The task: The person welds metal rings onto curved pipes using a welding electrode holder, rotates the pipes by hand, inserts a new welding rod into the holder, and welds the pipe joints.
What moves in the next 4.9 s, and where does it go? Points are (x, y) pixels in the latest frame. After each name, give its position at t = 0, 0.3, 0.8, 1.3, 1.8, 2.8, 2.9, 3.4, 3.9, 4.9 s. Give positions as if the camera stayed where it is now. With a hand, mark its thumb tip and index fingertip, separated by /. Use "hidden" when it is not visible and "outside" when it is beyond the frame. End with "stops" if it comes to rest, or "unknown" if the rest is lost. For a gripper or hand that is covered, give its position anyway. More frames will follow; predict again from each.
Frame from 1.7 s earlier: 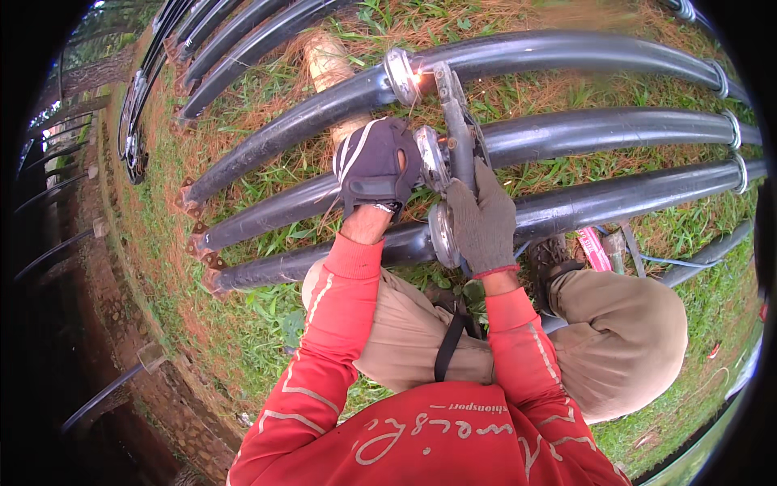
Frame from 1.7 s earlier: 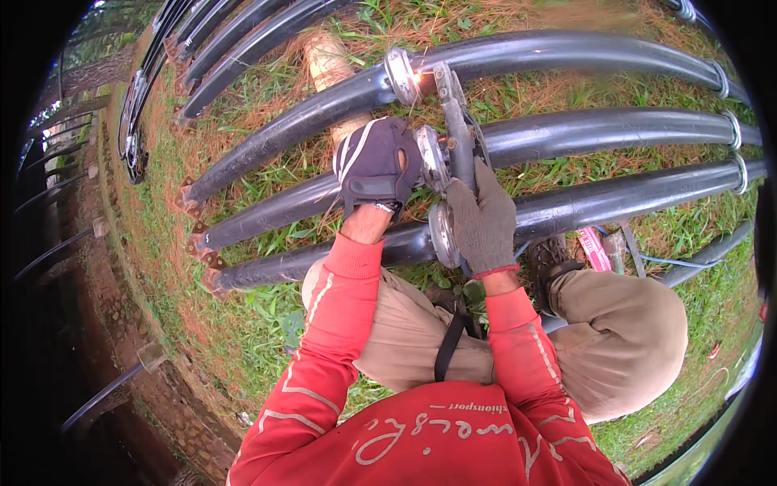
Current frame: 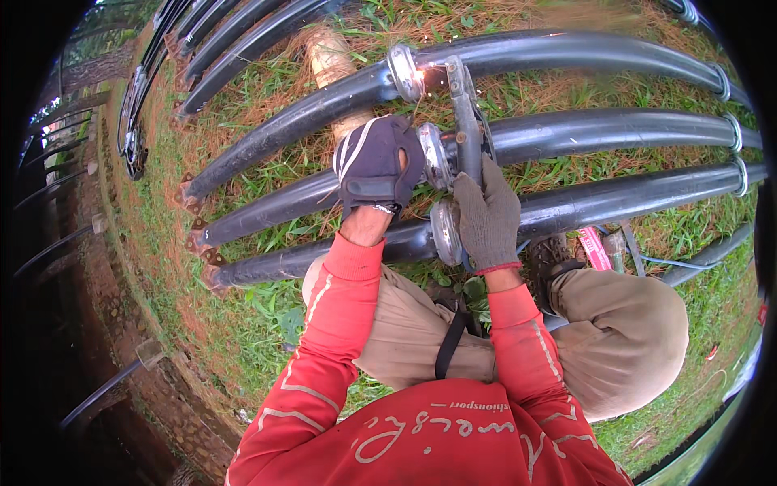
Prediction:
welding electrode holder: (469, 125) (464, 127) (463, 129) (462, 134) (458, 132) (454, 132) (455, 132) (462, 128) (455, 131) (462, 128)
right hand: (458, 178)/(474, 160) (455, 180)/(469, 166) (456, 182)/(465, 170) (453, 184)/(460, 180) (449, 182)/(471, 170) (446, 179)/(470, 168) (446, 179)/(469, 168) (453, 177)/(476, 162) (448, 179)/(471, 168) (454, 175)/(476, 164)

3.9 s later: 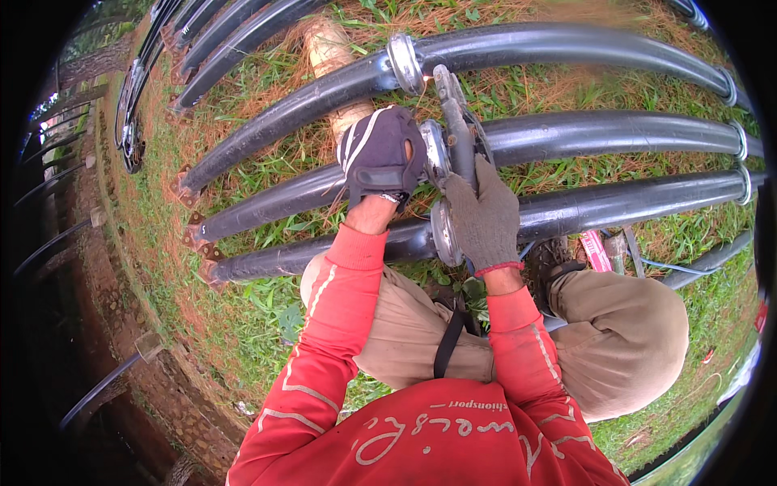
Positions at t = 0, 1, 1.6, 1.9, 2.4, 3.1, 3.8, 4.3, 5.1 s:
welding electrode holder: (459, 129) (466, 126) (459, 129) (459, 129) (467, 124) (460, 128) (458, 127) (493, 104) (528, 107)
thin bent wire: (419, 98) (418, 97) (421, 95) (421, 96) (403, 91) (401, 74) (398, 76) (369, 81) (312, 68)
left hand: (411, 124)/(407, 125) (410, 122)/(406, 122) (409, 119)/(407, 120) (409, 122)/(408, 124) (397, 113)/(391, 115) (389, 117)/(382, 116) (386, 113)/(379, 111) (374, 101)/(370, 97) (316, 94)/(329, 79)
right hand: (450, 179)/(474, 167) (456, 176)/(480, 163) (452, 178)/(476, 164) (452, 177)/(477, 160) (457, 174)/(483, 158) (452, 178)/(477, 162) (453, 179)/(474, 165) (478, 169)/(498, 147) (525, 171)/(528, 164)

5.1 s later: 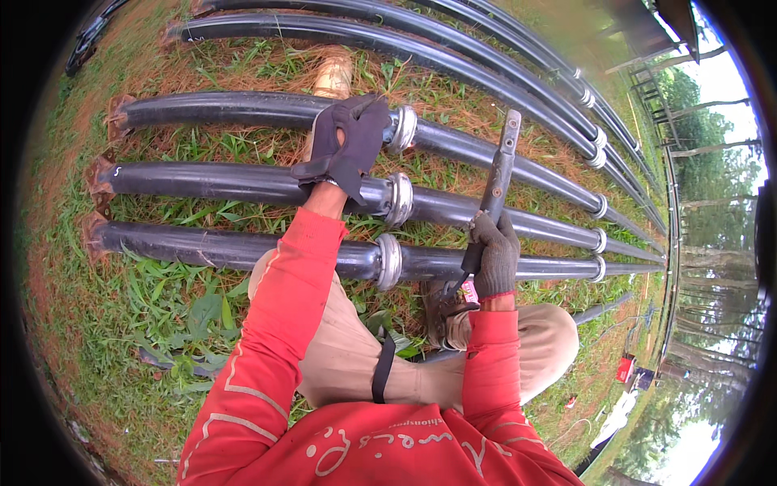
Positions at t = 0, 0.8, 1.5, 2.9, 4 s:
welding electrode holder: (499, 180) (563, 177) (586, 331) (513, 316) (513, 316)
thin bent wire: (386, 92) (399, 76) (406, 68) hidden (432, 145)
left hand: (379, 109)/(384, 106) (392, 104)/(395, 99) (379, 100)/(376, 97) (426, 159)/(421, 150) (417, 164)/(412, 165)
right hand: (483, 213)/(483, 211) (578, 216)/(591, 190) (585, 359)/(606, 343) (483, 357)/(487, 353) (498, 403)/(502, 403)

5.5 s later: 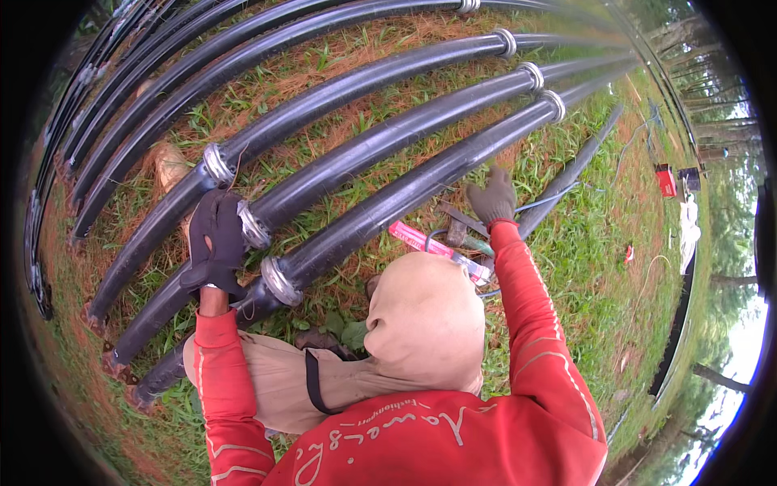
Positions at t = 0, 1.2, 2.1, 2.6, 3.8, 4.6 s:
welding electrode holder: hidden (526, 182) (383, 197) (404, 166) (455, 130) hidden
thin bent wire: (238, 166) (255, 161) (223, 169) hidden (157, 279) (173, 260)
long welding rod: hidden hidden (275, 218) (288, 160) hidden hidden
left hand: (230, 201)/(230, 200) (247, 196)/(244, 187) (226, 207)/(217, 192) (202, 198)/(194, 183) (87, 257)/(96, 239) (113, 247)/(120, 239)
right hand: (475, 184)/(493, 166) (521, 218)/(548, 189) (409, 206)/(429, 148) (426, 208)/(430, 164) (456, 148)/(479, 155) (301, 137)/(285, 102)

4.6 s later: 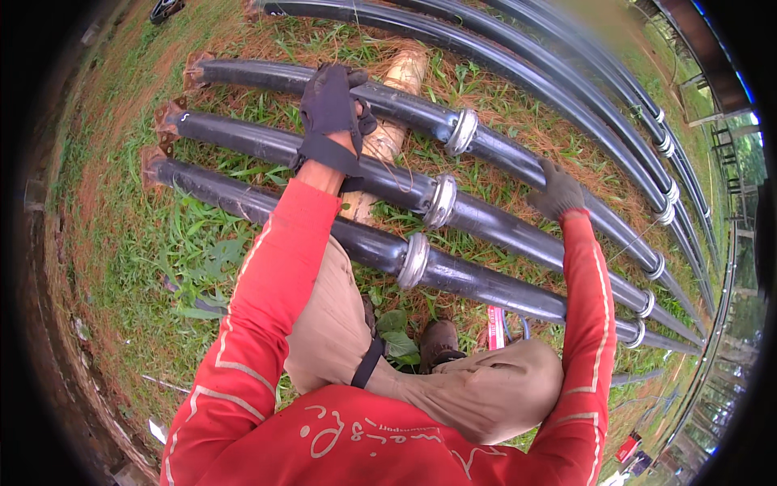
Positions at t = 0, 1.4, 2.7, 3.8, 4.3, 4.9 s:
black metal pipe with silver rings: (495, 148) (481, 155) (492, 167) (484, 159) (482, 162) (489, 160)
left hand: (342, 69)/(349, 71) (357, 107)/(364, 94) (368, 120)/(377, 95) (365, 115)/(369, 87) (355, 124)/(367, 93) (366, 113)/(372, 90)
right hand: (531, 197)/(544, 161) (494, 170)/(503, 141) (505, 188)/(520, 157) (505, 186)/(514, 146) (505, 186)/(511, 155) (508, 182)/(518, 151)

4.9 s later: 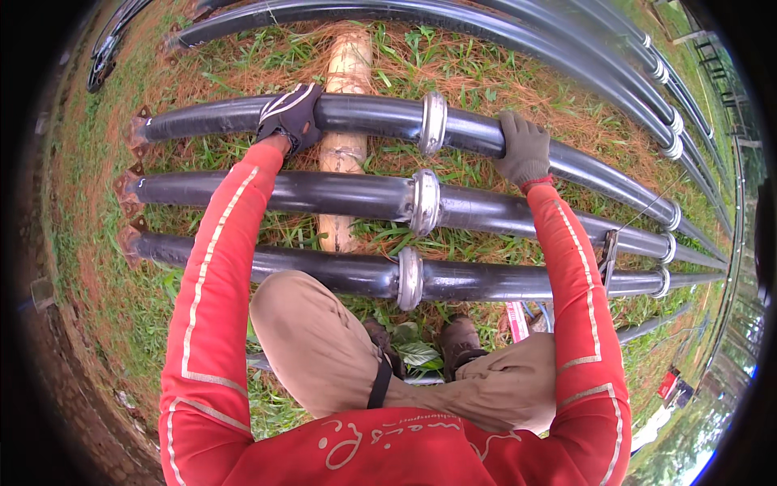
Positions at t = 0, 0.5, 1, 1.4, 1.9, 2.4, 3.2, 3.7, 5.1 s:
left hand: (316, 124)/(315, 94) (317, 119)/(314, 87) (304, 148)/(300, 108) (300, 151)/(295, 106) (295, 148)/(293, 107) (297, 123)/(292, 91) (300, 135)/(293, 113) (299, 129)/(294, 114) (293, 120)/(294, 98)

